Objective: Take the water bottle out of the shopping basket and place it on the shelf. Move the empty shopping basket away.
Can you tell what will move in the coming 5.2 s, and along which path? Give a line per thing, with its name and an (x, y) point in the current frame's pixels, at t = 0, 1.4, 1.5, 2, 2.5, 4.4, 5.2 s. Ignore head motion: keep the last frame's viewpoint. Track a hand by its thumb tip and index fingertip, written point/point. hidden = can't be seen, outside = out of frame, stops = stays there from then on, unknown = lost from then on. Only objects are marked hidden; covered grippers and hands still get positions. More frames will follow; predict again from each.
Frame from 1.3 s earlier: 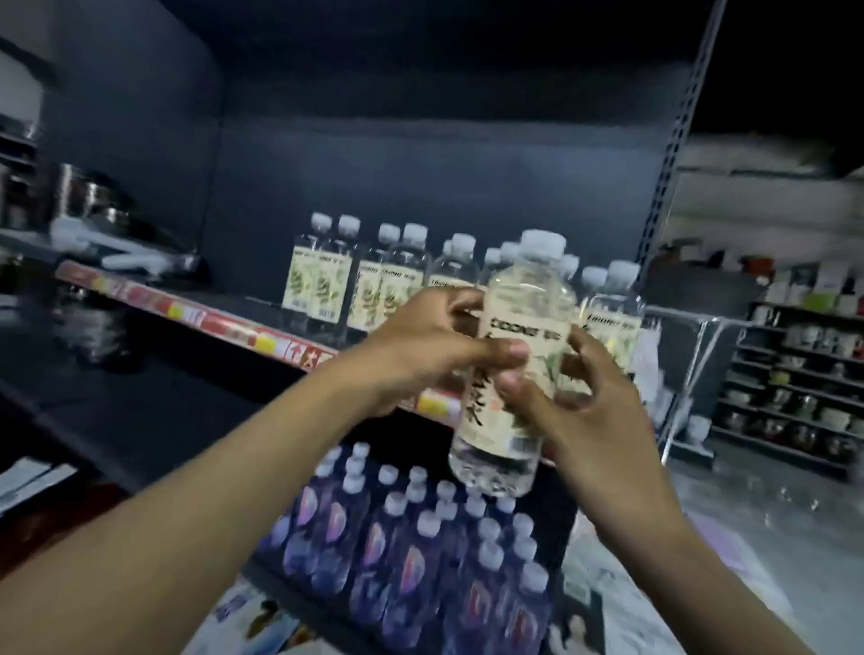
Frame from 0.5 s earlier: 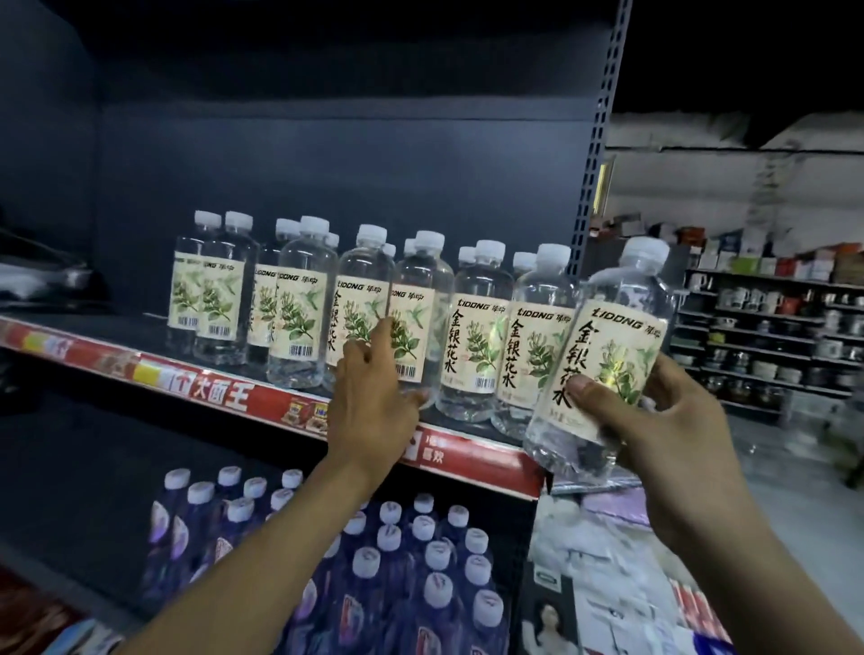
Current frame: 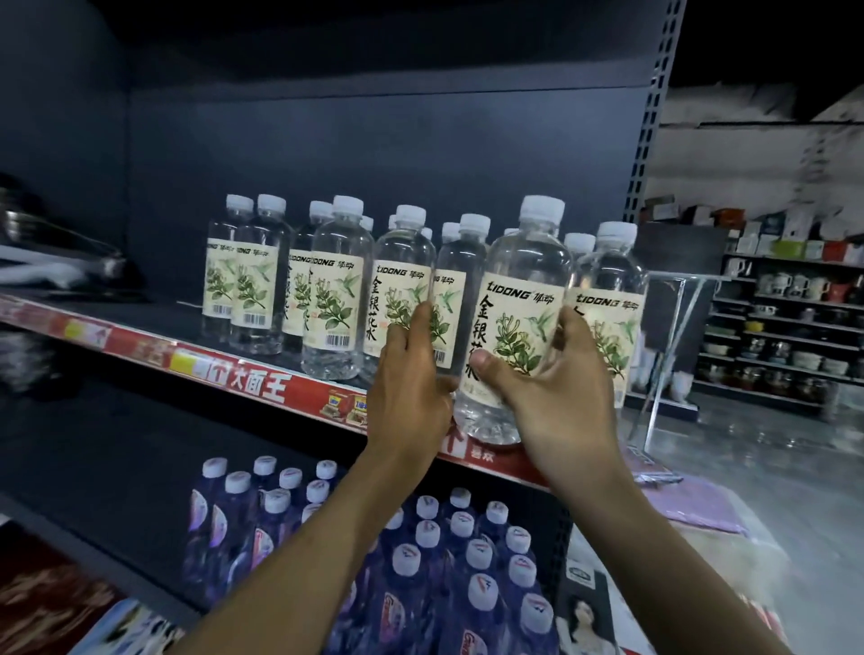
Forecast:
clear water bottle with cream floral label: (514, 324) (458, 305) (458, 306) (458, 306) hidden hidden hidden
left hand: (442, 378)/(427, 295) (435, 377)/(418, 311) (434, 376)/(420, 310) (341, 410)/(334, 357) unknown
right hand: (467, 355)/(551, 289) (447, 369)/(478, 270) (449, 372)/(481, 274) (412, 391)/(421, 336) outside outside outside

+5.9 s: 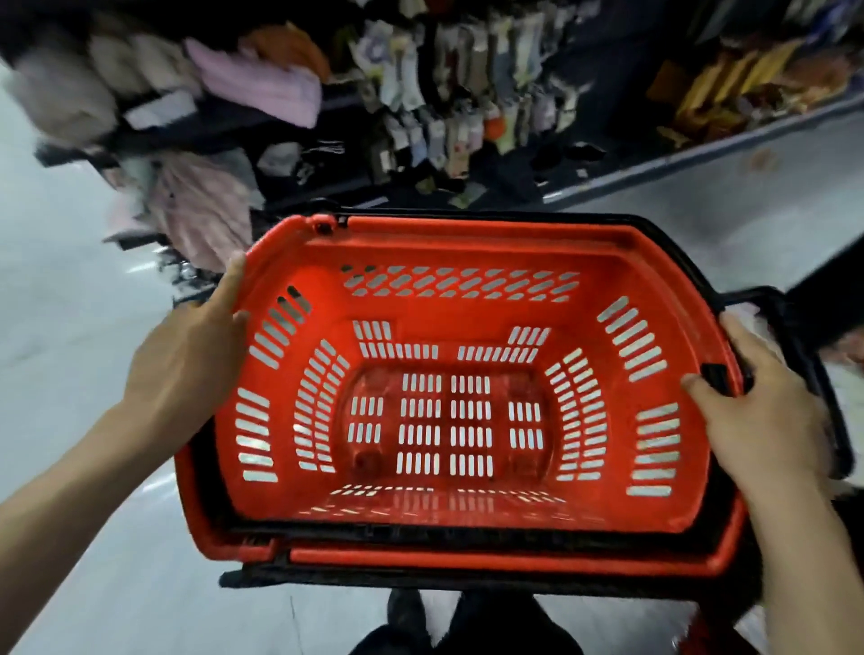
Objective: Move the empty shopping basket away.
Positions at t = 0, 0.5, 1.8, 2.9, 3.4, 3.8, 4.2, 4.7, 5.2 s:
red shopping basket with black handles: (456, 402) (237, 370) outside hidden hidden hidden hidden hidden hidden
left hand: (249, 311)/(247, 244) outside unknown
right hand: (683, 376)/(724, 312) (334, 202)/(299, 135) outside unknown

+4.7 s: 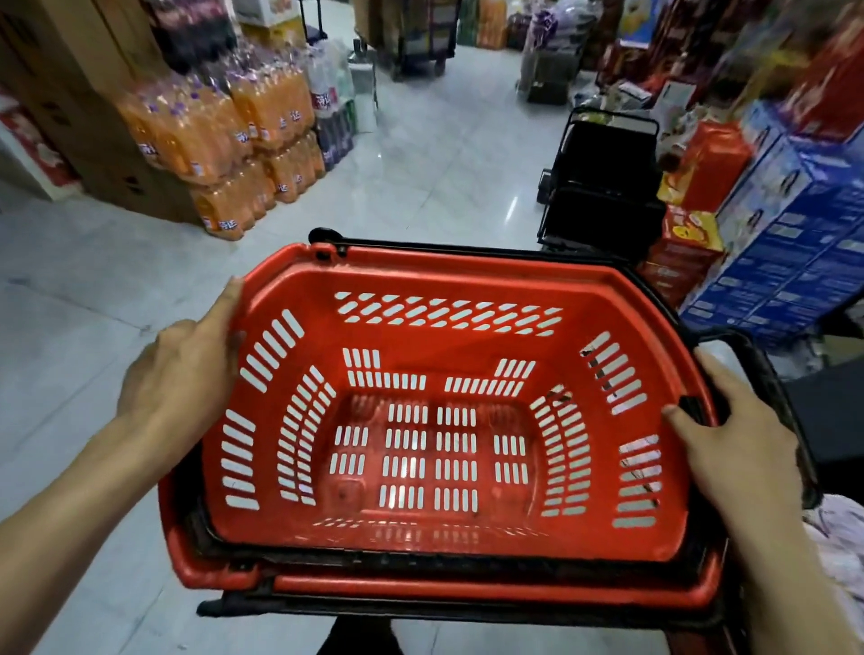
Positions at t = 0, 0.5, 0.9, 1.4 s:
red shopping basket with black handles: (443, 432) (474, 252) (508, 227) (472, 295)
left hand: (245, 324)/(237, 264) (384, 180)/(389, 148) (451, 187)/(441, 168) (425, 265)/(421, 252)
right hand: (660, 403)/(695, 346) (609, 277)/(644, 245) (596, 251)/(621, 236) (529, 312)/(544, 302)

